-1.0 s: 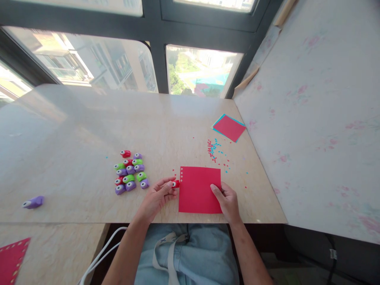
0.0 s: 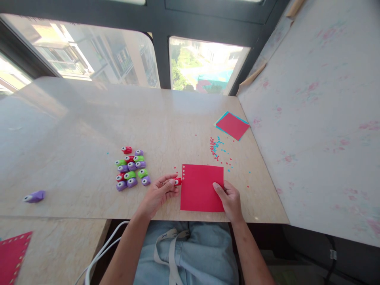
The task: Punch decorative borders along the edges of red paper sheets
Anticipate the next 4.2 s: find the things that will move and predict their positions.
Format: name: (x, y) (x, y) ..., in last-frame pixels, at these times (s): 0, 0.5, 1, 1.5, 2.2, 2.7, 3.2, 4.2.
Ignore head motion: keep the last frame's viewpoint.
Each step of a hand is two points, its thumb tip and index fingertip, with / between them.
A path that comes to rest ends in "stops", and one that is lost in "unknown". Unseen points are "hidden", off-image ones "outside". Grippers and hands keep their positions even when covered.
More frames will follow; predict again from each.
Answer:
left hand: (175, 181)/(177, 176) (178, 182)/(179, 177) (181, 182)/(181, 178) (180, 183)/(180, 179) (185, 185)/(181, 179) (185, 186)/(181, 179) (187, 183)/(183, 179) (187, 183)/(183, 174)

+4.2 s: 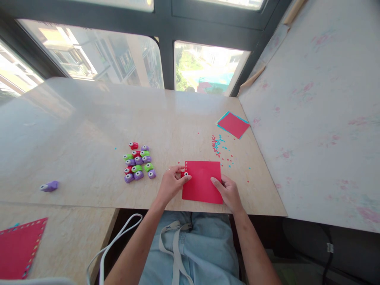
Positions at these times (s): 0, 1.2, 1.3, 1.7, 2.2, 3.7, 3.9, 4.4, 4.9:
left hand: (191, 175)/(187, 168) (181, 177)/(185, 173) (181, 178)/(185, 173) (181, 177)/(185, 173) (182, 177)/(184, 172) (182, 177)/(184, 172) (182, 176)/(184, 172) (182, 177)/(184, 173) (184, 170)/(178, 176)

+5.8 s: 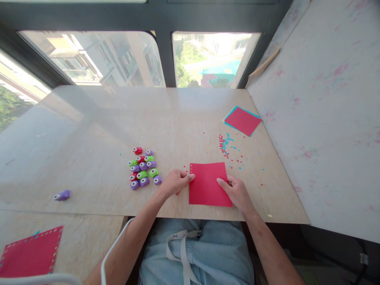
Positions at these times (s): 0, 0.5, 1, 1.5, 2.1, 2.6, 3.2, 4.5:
small red craft punch: (190, 178) (191, 178) (190, 179) (191, 180) (190, 180) (190, 186) (190, 183) (188, 181)
left hand: (196, 176)/(184, 185) (195, 176)/(183, 184) (197, 177)/(186, 185) (195, 174)/(185, 183) (191, 184)/(193, 176) (185, 186)/(184, 183) (191, 187)/(193, 181) (186, 183)/(191, 178)

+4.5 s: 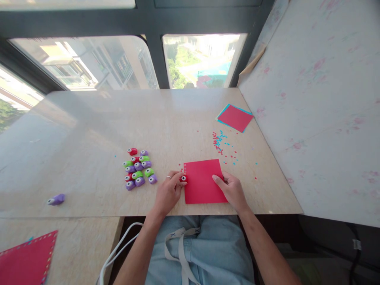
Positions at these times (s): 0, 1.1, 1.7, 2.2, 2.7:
small red craft punch: (183, 179) (185, 182) (178, 178) (168, 176) (166, 179)
left hand: (181, 181)/(186, 176) (184, 184)/(189, 179) (178, 181)/(179, 177) (171, 177)/(170, 174) (168, 181)/(167, 176)
right hand: (214, 176)/(214, 180) (215, 173)/(213, 177) (216, 173)/(213, 176) (216, 173)/(214, 175) (221, 174)/(218, 172)

